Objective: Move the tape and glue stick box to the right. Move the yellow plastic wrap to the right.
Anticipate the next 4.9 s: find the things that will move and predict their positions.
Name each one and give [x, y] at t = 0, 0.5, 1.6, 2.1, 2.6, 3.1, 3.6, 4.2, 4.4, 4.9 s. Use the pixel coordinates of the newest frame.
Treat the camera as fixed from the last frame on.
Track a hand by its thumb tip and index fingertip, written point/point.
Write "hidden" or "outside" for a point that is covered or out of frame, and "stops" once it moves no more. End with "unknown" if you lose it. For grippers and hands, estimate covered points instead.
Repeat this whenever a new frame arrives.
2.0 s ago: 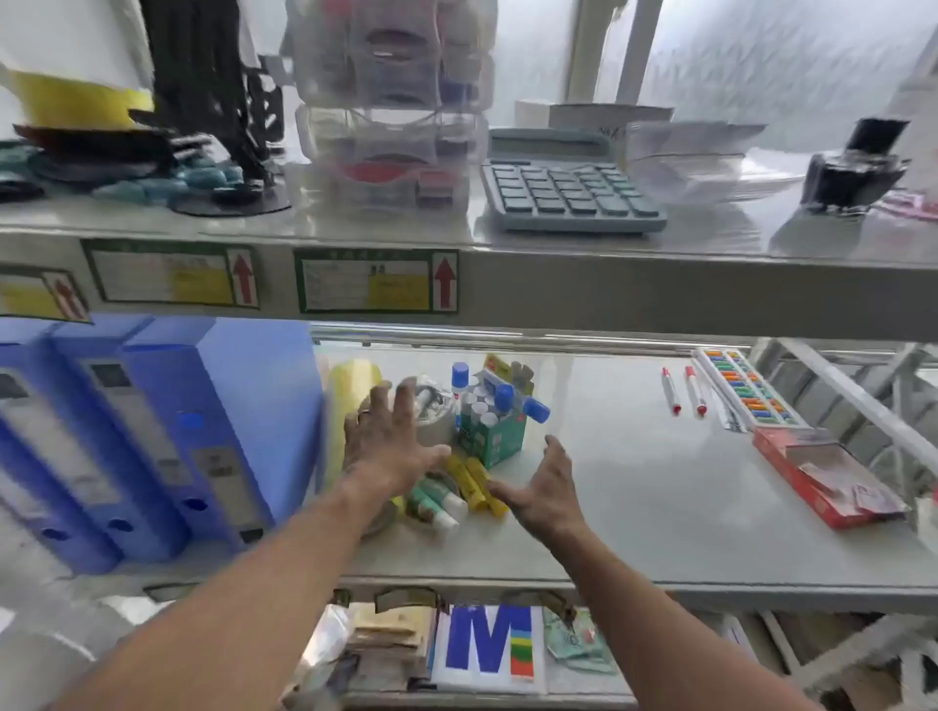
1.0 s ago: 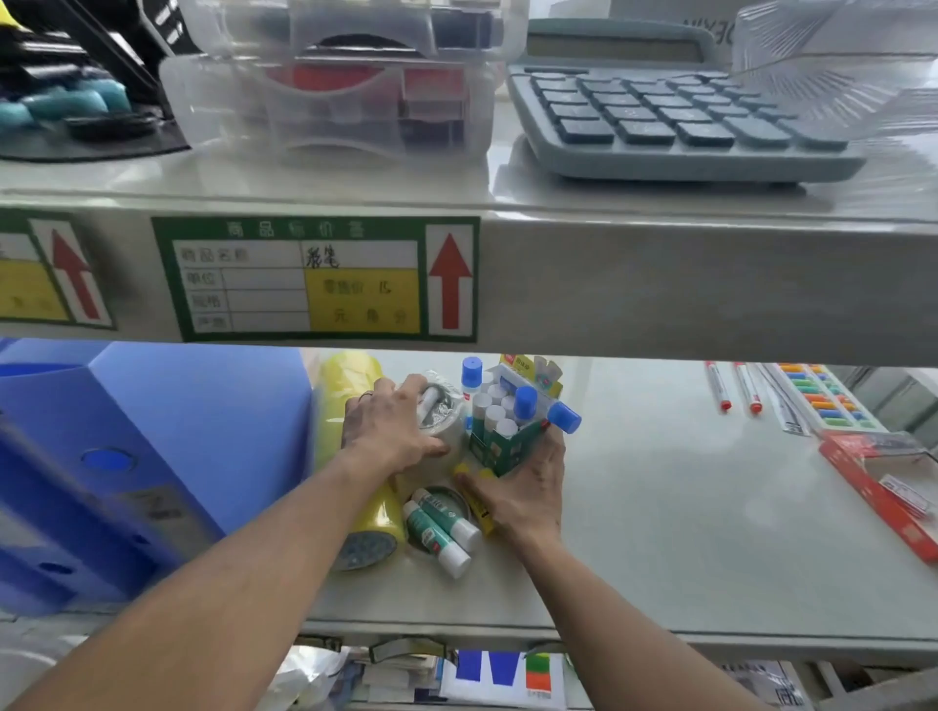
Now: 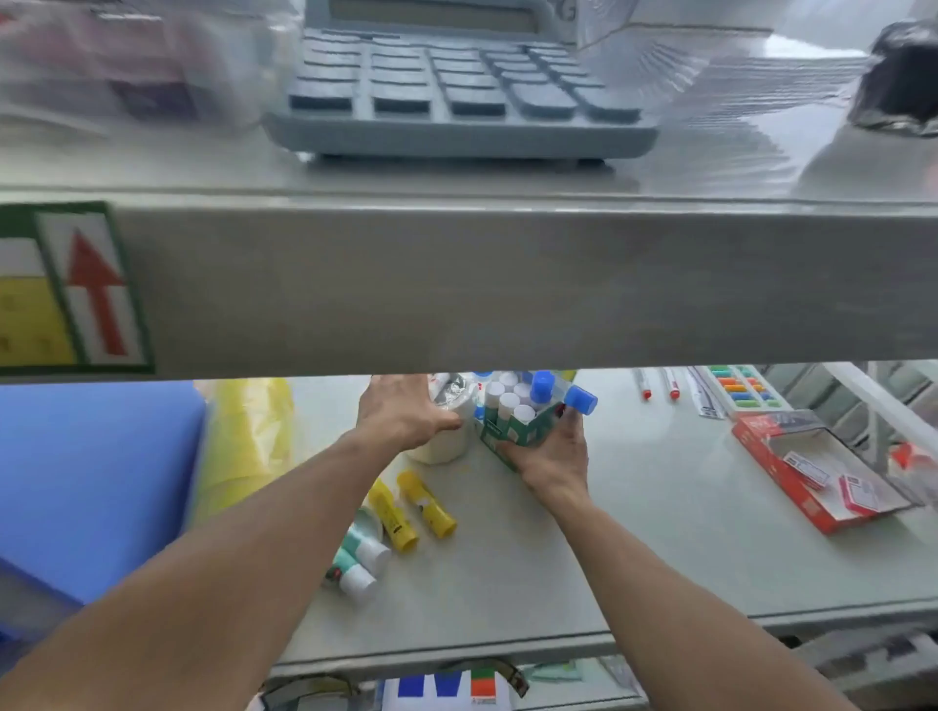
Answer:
yellow wrapped tape stack: [242, 454] [242, 454] [253, 481] [265, 489] [288, 489] [309, 488] [524, 506] [675, 502] [681, 499] [692, 512]
white wrapped tape stack: [444, 421] [617, 428] [634, 421] stops
green glue stick box: [520, 410] [688, 427] [715, 423] stops
thin tape ring: [356, 540] [356, 540] [339, 536] [367, 534] [452, 490] hidden hidden hidden hidden hidden
green glue stick with white cap: [349, 573] [349, 573] [329, 548] [360, 539] [432, 493] [476, 475] [625, 523] [723, 484] [724, 490] [726, 505]
green glue stick with white cap: [365, 548] [365, 548] [341, 528] hidden hidden hidden hidden hidden hidden [758, 532]
yellow glue stick: [391, 515] [391, 515] [377, 489] [465, 538] hidden hidden hidden hidden hidden [772, 513]
yellow glue stick: [427, 503] [427, 503] [415, 460] [446, 464] [517, 453] [534, 444] [660, 493] [712, 486] [730, 484] [774, 479]
blue-capped glue bottle: [521, 393] [647, 391] [680, 382] stops
blue-capped glue bottle: [575, 397] [755, 418] [789, 418] stops
blue-capped glue bottle: [541, 391] [720, 410] [751, 406] stops
left hand: [460, 417]/[428, 405] [643, 439]/[612, 383] [287, 501]/[218, 454] [314, 517]/[234, 443] [335, 512]/[257, 439] [356, 510]/[275, 439] [575, 533]/[475, 461] [749, 520]/[627, 485] [760, 511]/[636, 486] [717, 514]/[612, 498]
right hand: [491, 439]/[545, 403] [653, 449]/[713, 413] [311, 588]/[352, 503] [346, 572]/[391, 503] [425, 527]/[462, 462] [466, 502]/[514, 464] [610, 546]/[640, 510] [709, 501]/[739, 474] [714, 483]/[741, 470] [805, 475]/[793, 464]

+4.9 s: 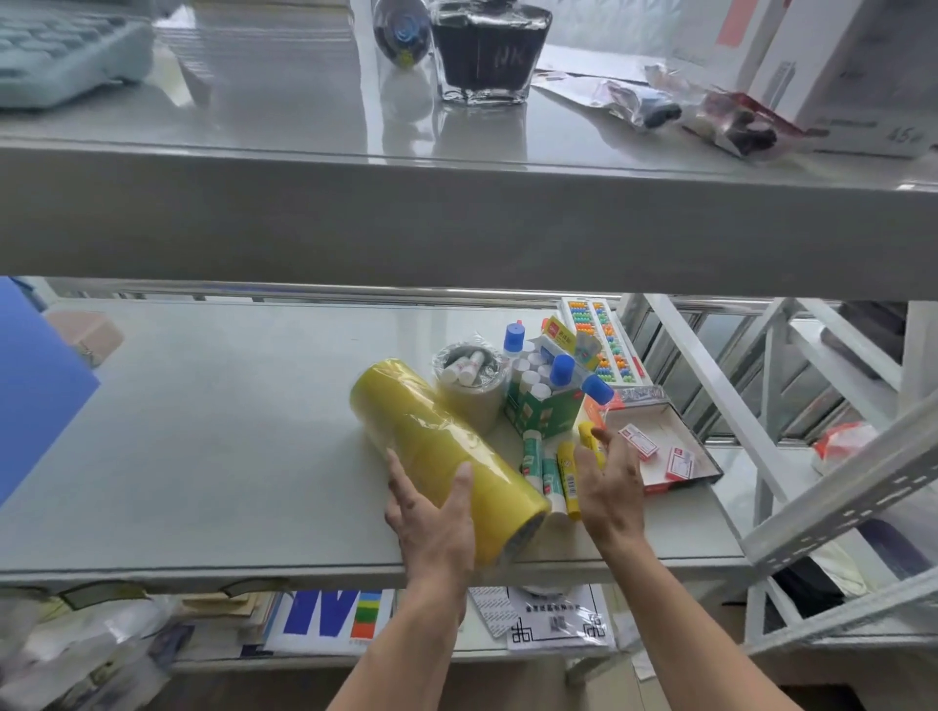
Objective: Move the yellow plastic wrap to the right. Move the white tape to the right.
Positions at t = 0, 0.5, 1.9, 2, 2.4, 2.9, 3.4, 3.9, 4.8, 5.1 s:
yellow wrapped tape stack: [447, 459] [440, 461] [77, 402] [71, 398] [109, 398] [79, 381] outside [3, 385] [60, 398] [60, 398]
white wrapped tape stack: [471, 381] [471, 381] [471, 381] [471, 381] [471, 381] [471, 381] [471, 381] [471, 381] [447, 381] [469, 382]
left hand: [466, 461]/[388, 445] [424, 442]/[436, 458] [95, 460]/[37, 393] [88, 455]/[28, 390] [87, 519]/[81, 447] [81, 493]/[69, 448] outside outside [465, 418]/[419, 343] [496, 402]/[447, 336]
right hand: [584, 436]/[590, 428] [424, 487]/[476, 440] [60, 480]/[152, 400] [51, 476]/[145, 397] [97, 508]/[152, 450] [69, 493]/[120, 439] outside/[86, 327] outside [435, 379]/[443, 363] [475, 373]/[459, 353]

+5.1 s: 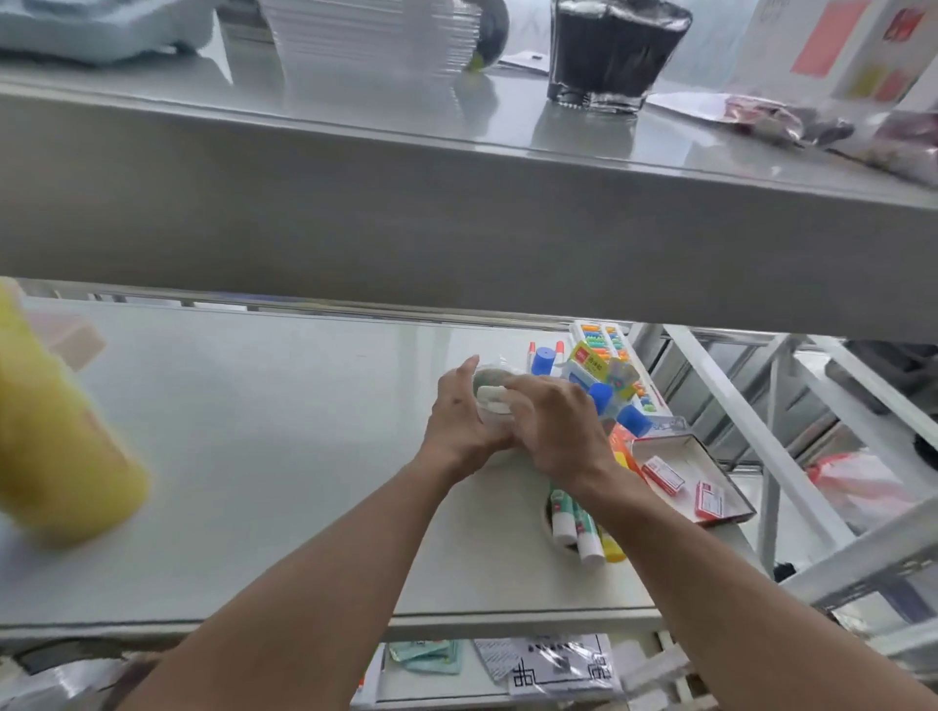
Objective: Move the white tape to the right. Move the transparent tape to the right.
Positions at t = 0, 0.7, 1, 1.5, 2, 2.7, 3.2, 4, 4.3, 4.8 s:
white wrapped tape stack: [494, 408] [386, 446] [334, 468] [226, 478] stops
thin tape ring: [569, 520] [569, 520] [569, 520] [569, 520] [569, 520] hidden hidden [496, 557] [478, 554] [278, 469]
green glue stick with white cap: [563, 516] [563, 516] [563, 516] [563, 516] [563, 516] [563, 516] [574, 488] [562, 510] [569, 511] [571, 514]
small white glue stick: [492, 397] [495, 435] [496, 451] [498, 476] stops
small white glue stick: [498, 406] [512, 441] [518, 456] [527, 478] stops
left hand: [532, 432]/[475, 359] [412, 468]/[357, 386] [358, 499]/[310, 399] [217, 552]/[201, 468] [206, 538]/[195, 494] [449, 565]/[449, 541] [571, 551]/[573, 524] [491, 588]/[484, 590] [466, 588]/[463, 585] [236, 531]/[241, 516]
right hand: [511, 401]/[494, 378] [519, 513]/[523, 502] [432, 492]/[445, 456] [199, 545]/[243, 457] [178, 539]/[247, 461] [545, 500]/[584, 476] [570, 515]/[591, 484] [560, 539]/[579, 470] [562, 530]/[584, 474] [280, 539]/[322, 437]

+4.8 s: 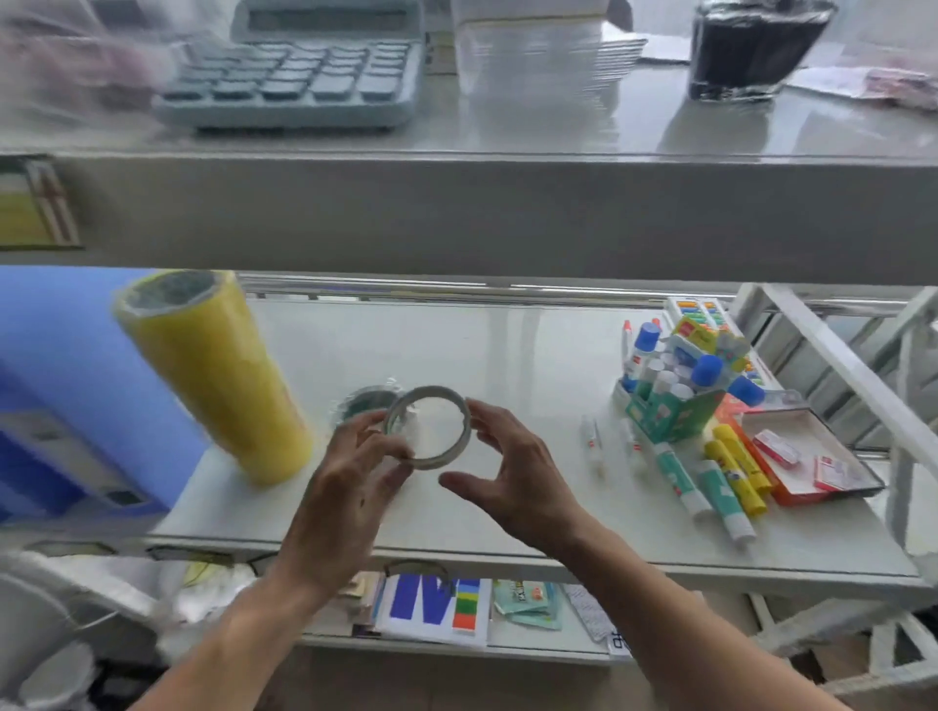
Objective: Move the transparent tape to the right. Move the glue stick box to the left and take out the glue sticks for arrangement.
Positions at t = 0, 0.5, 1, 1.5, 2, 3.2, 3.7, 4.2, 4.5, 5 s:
white wrapped tape stack: [369, 418] [369, 418] [369, 443] [368, 441] [380, 434] stops
green glue stick box: [673, 393] [673, 393] [673, 393] [673, 393] [673, 393] [574, 370] [498, 441] stops
thin tape ring: [428, 427] [369, 408] stops
blue-capped glue bottle: [639, 358] [639, 358] [639, 358] [639, 358] [639, 358] [533, 354] [457, 441] [457, 441] [457, 441] [457, 384]
blue-capped glue bottle: [739, 388] [739, 388] [739, 388] [739, 388] [739, 388] [639, 333] [547, 399] [545, 397] [545, 397] [562, 364]
blue-capped glue bottle: [703, 375] [703, 375] [703, 375] [703, 375] [703, 375] [610, 341] [528, 413] stops
left hand: [409, 471]/[412, 460] [353, 442]/[352, 418] [359, 441]/[335, 378] [359, 443]/[337, 378] [570, 428]/[548, 358] [522, 405]/[564, 374] [459, 492]/[464, 453] [450, 517]/[461, 459] [458, 470]/[427, 419] [467, 358]/[460, 333]
right hand: [439, 480]/[461, 401] [370, 445]/[398, 393] [362, 432]/[391, 384] [364, 435]/[389, 386] [676, 417]/[738, 420] [594, 409]/[595, 366] [525, 483]/[522, 426] [518, 485]/[520, 417] [554, 458]/[563, 395] [603, 354]/[599, 342]

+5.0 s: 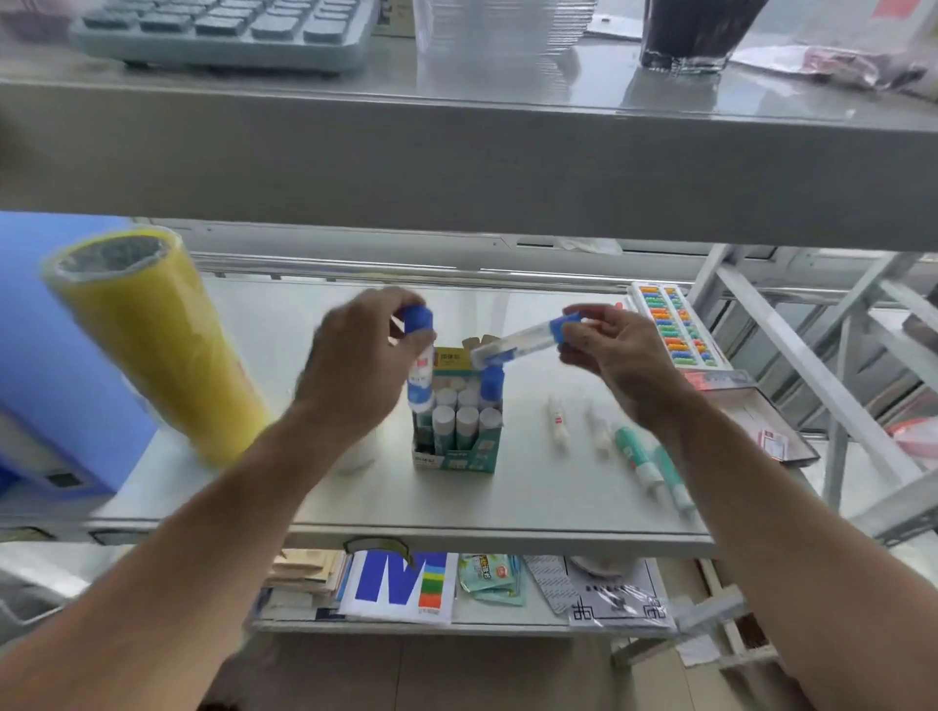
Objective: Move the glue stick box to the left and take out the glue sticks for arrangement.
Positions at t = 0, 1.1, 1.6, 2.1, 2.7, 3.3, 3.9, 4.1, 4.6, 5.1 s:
green glue stick with white cap: [638, 457] [638, 457] [638, 457] [636, 450] [395, 451] [416, 419] hidden hidden hidden hidden
green glue stick with white cap: [673, 478] [673, 478] [676, 476] [680, 473] [629, 424] [623, 436] [577, 398] [570, 391] [514, 382] hidden
blue-capped glue bottle: [419, 356] [535, 376] [532, 368] stops
blue-capped glue bottle: [526, 340] [595, 359] stops
blue-capped glue bottle: [491, 387] [491, 387] [491, 387] [491, 387] [491, 387] [491, 387] [491, 387] [491, 380] [434, 342] [430, 336]
left hand: [429, 329]/[422, 305] [541, 353]/[535, 325] [547, 378]/[549, 369] [659, 491]/[663, 451] [395, 468]/[384, 452] [429, 419]/[424, 406] [506, 367]/[499, 353] [498, 387]/[498, 373] [435, 316]/[432, 292] [429, 305]/[426, 279]
right hand: [565, 330]/[562, 319] [591, 353]/[606, 334] [644, 441]/[656, 432] [685, 491]/[708, 488] [636, 456]/[647, 450] [631, 475]/[640, 464] [586, 429]/[598, 422] [581, 417]/[591, 411] [530, 362]/[526, 356] [504, 383]/[503, 384]

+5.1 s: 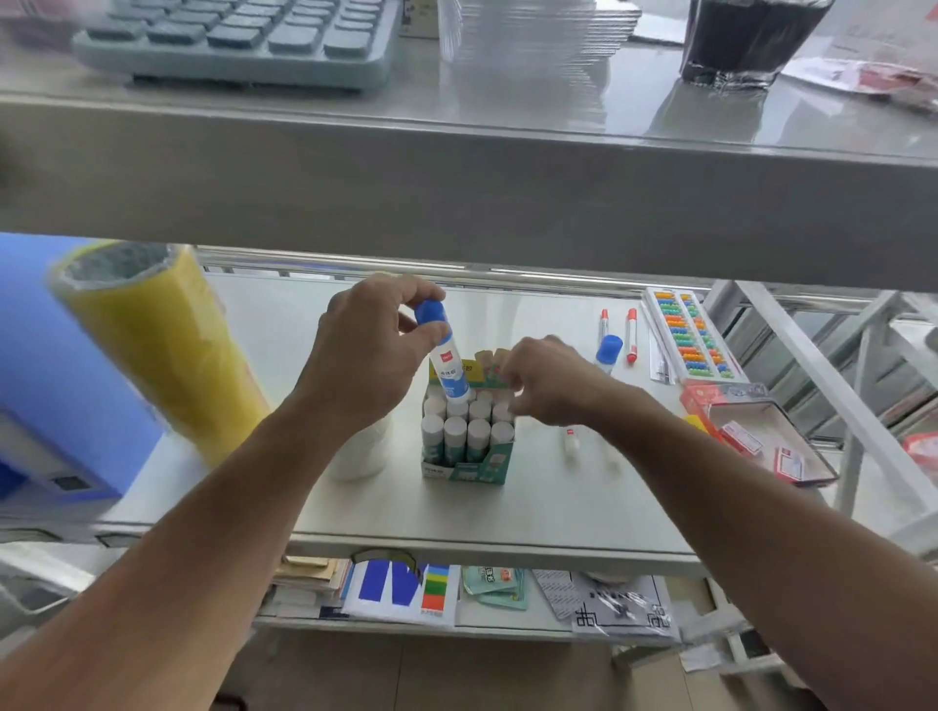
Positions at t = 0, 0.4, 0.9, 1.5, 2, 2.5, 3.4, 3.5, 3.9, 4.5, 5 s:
blue-capped glue bottle: [605, 356] [605, 356] [605, 356] [605, 356] [606, 377] stops
blue-capped glue bottle: [444, 352] [615, 337] [644, 368] [643, 386] [643, 386] [643, 386] [645, 377] stops
left hand: [444, 320]/[441, 293] [620, 296]/[578, 313] [589, 451]/[588, 439] [545, 364]/[560, 336] [546, 349]/[553, 339] [548, 350]/[554, 337] [561, 351]/[563, 336] [561, 353]/[563, 338] [561, 353]/[563, 336] [619, 340]/[618, 306] [582, 439]/[565, 429]
right hand: [516, 397]/[516, 397] [591, 342]/[594, 335] [627, 375]/[647, 365] [620, 369]/[594, 331] [606, 362]/[598, 348] [603, 362]/[597, 345] [639, 368]/[628, 332] [645, 375]/[634, 346] [652, 372]/[641, 353] [681, 374]/[679, 325] [609, 442]/[624, 450]

